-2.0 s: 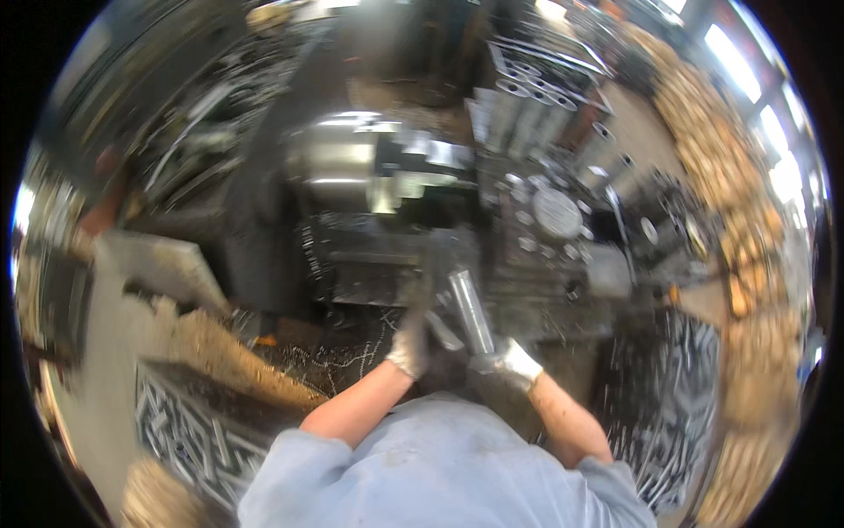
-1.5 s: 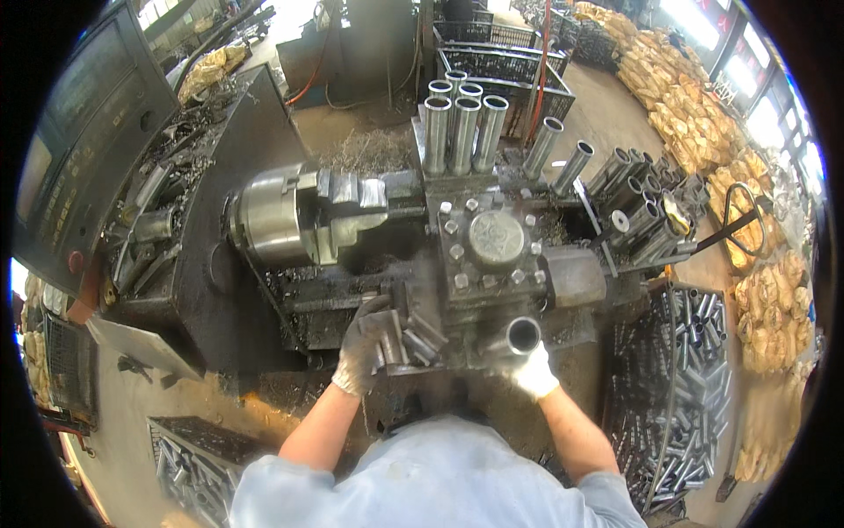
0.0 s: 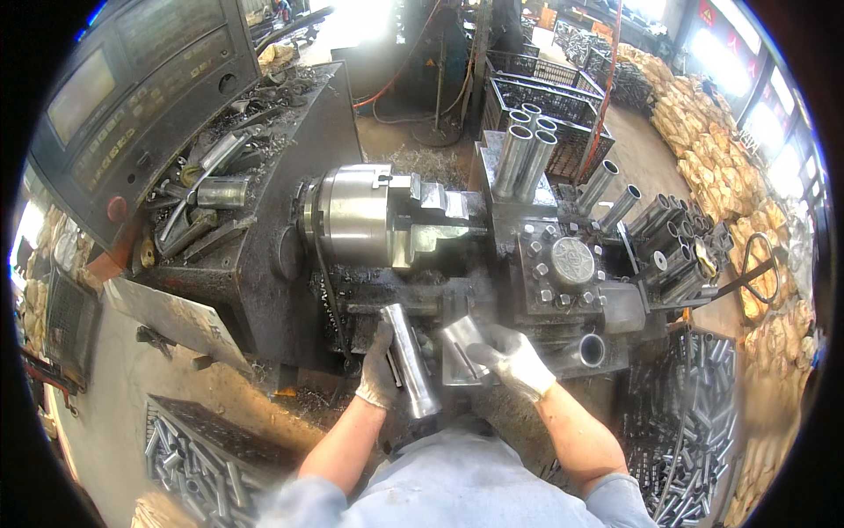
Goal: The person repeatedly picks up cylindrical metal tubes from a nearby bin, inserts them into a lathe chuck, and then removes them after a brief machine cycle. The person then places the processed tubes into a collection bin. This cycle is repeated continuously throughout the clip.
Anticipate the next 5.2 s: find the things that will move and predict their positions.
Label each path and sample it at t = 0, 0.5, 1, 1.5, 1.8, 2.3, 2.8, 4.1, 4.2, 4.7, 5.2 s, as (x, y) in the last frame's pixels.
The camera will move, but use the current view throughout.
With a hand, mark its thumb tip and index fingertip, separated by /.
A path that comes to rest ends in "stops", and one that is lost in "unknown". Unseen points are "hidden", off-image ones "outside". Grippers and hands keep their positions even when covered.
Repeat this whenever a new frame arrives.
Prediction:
steel tube: (409, 359) (476, 238) (472, 229) (473, 219) (480, 216) (480, 216) (480, 216) hidden hidden hidden hidden
split metal sleeve: (464, 347) (507, 226) hidden hidden hidden hidden hidden hidden hidden hidden hidden
left hand: (380, 321)/(415, 327) (416, 328)/(415, 305) (285, 404)/(296, 404) (256, 407)/(273, 415) (261, 404)/(271, 404) (168, 180)/(143, 149) (396, 445)/(384, 439) outside outside outside unknown
right hand: (467, 359)/(470, 350) (519, 251)/(510, 194) (489, 247)/(481, 218) (474, 240)/(463, 209) (514, 213)/(510, 182) (644, 313)/(645, 297) (582, 363)/(590, 321) unknown

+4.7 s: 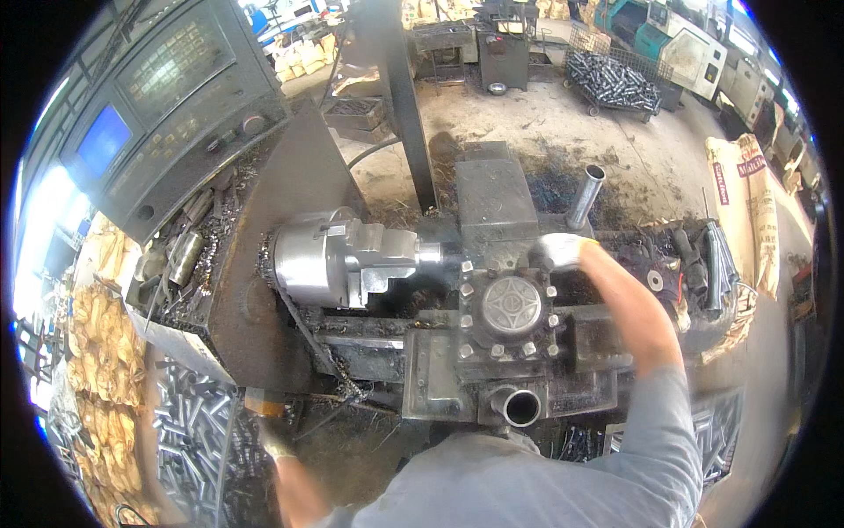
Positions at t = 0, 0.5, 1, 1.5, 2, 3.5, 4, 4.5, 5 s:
steel tube: (514, 405) (514, 405) (514, 405) (514, 405) (514, 405) (365, 415) (381, 358) (456, 240) (439, 251)
steel tube: (429, 252) (424, 248) (439, 251) (488, 236) (420, 394) hidden hidden hidden hidden
split metal sleeve: hidden hidden (455, 250) (533, 244) (429, 396) (448, 379) (396, 368) (465, 240) (463, 245)
left hand: (262, 414)/(269, 408) (337, 279)/(308, 245) (341, 266)/(319, 232) (379, 301)/(344, 255) (414, 382)/(427, 374) (365, 379)/(389, 386) (340, 365)/(366, 335) (333, 426)/(338, 420) (299, 428)/(302, 427)
right hand: (533, 267)/(521, 260) (448, 268)/(452, 247) (480, 266)/(483, 248) (505, 295)/(532, 245) (425, 427)/(439, 415) (443, 398)/(456, 375) (377, 396)/(394, 347) (488, 251)/(480, 227) (451, 278)/(447, 243)

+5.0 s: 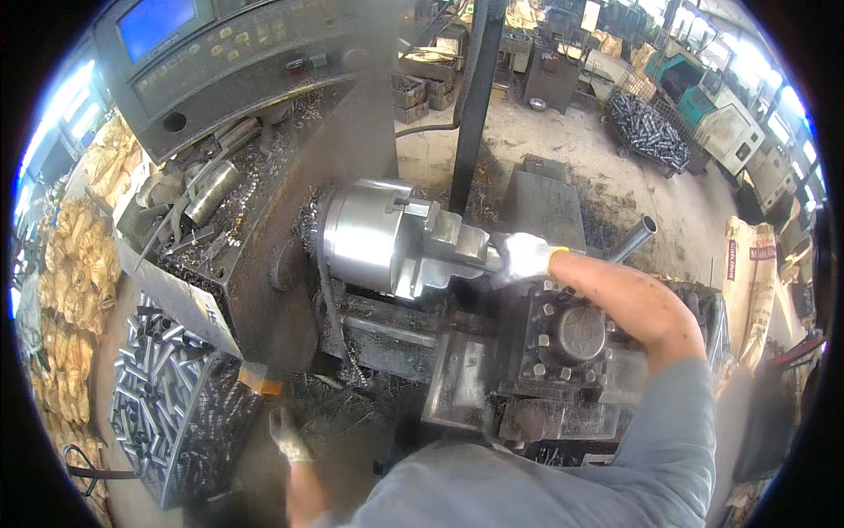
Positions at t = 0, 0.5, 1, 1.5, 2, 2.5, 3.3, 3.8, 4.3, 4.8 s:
left hand: (287, 407)/(289, 406) (404, 302)/(415, 289) (448, 258)/(439, 241) (436, 261)/(432, 241) (463, 265)/(448, 236) (402, 316)/(415, 307) (252, 391)/(265, 398) (258, 388)/(268, 393) (247, 384)/(227, 371) (317, 104)/(294, 61)
right hand: (501, 287)/(498, 249) (521, 288)/(529, 272) (520, 288)/(527, 274) (519, 286)/(529, 274) (520, 285)/(527, 273) (527, 288)/(540, 273) (510, 282)/(519, 275) (496, 278)/(496, 268) (507, 319)/(509, 284) (455, 452)/(451, 428)

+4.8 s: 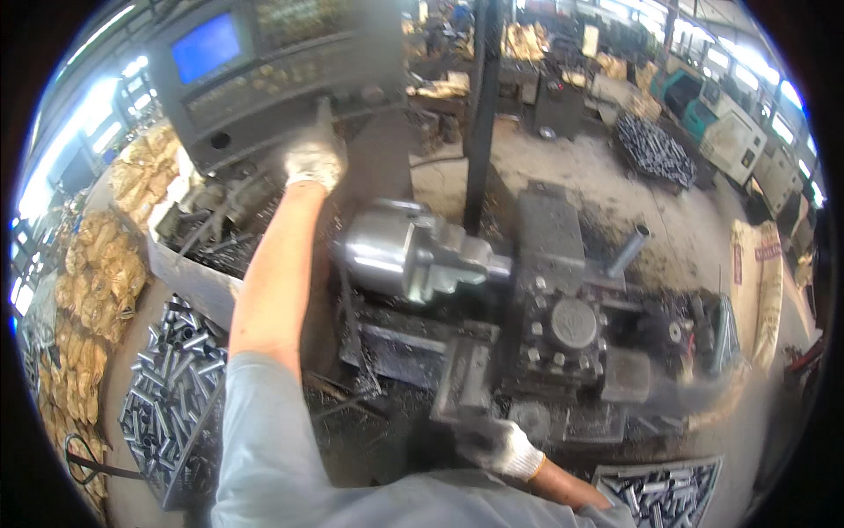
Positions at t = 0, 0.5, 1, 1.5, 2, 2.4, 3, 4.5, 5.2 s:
left hand: (342, 137)/(322, 99) outside unknown
right hand: (462, 451)/(458, 427) (381, 487)/(373, 476) outside unknown

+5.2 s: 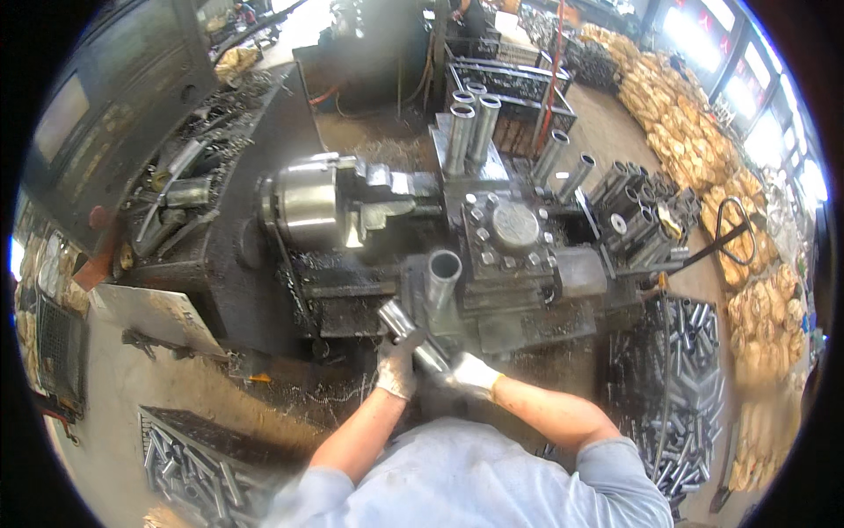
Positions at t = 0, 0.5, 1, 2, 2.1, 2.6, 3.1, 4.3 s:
steel tube: (413, 337) (526, 325) stops
steel tube: (440, 288) (440, 288) (390, 285) (419, 194) (430, 173) (421, 206) (421, 194) (428, 194)
split metal sleeve: (422, 347) (423, 335) (423, 338) (441, 191) (444, 168) hidden hidden hidden
left hand: (417, 331)/(417, 322) (407, 333)/(402, 321) (369, 271)/(371, 265) (448, 292)/(442, 282) (431, 275)/(420, 252) (280, 393)/(294, 393) (239, 397)/(253, 402) (371, 393)/(363, 383)
right hand: (430, 377)/(433, 365) (501, 336)/(504, 322) (439, 370)/(438, 355) (467, 219)/(451, 170) (471, 179)/(455, 149) (437, 223)/(428, 196) (419, 212)/(409, 179) (555, 336)/(560, 305)

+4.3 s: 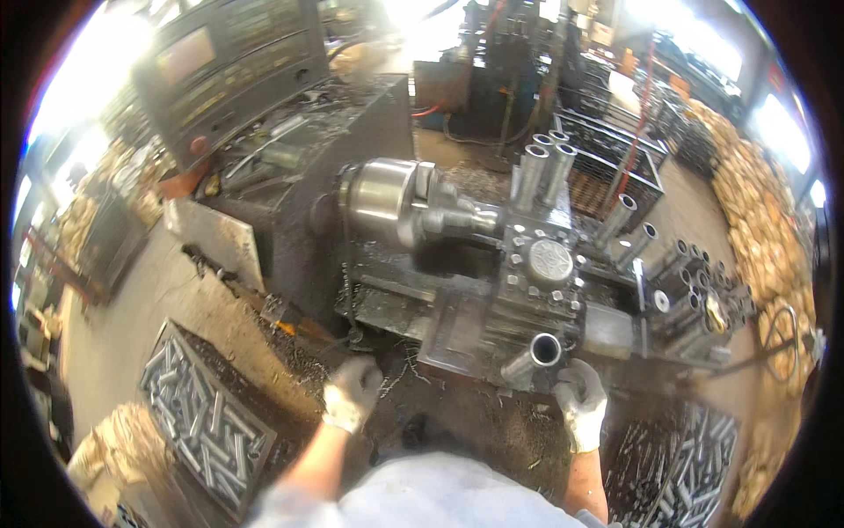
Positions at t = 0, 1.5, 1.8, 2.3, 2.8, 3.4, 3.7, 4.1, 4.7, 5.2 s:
steel tube: hidden hidden hidden hidden hidden hidden hidden hidden outside (203, 494)
left hand: (374, 376)/(371, 365) outside outside outside unknown
right hand: (559, 387)/(575, 359) outside unknown

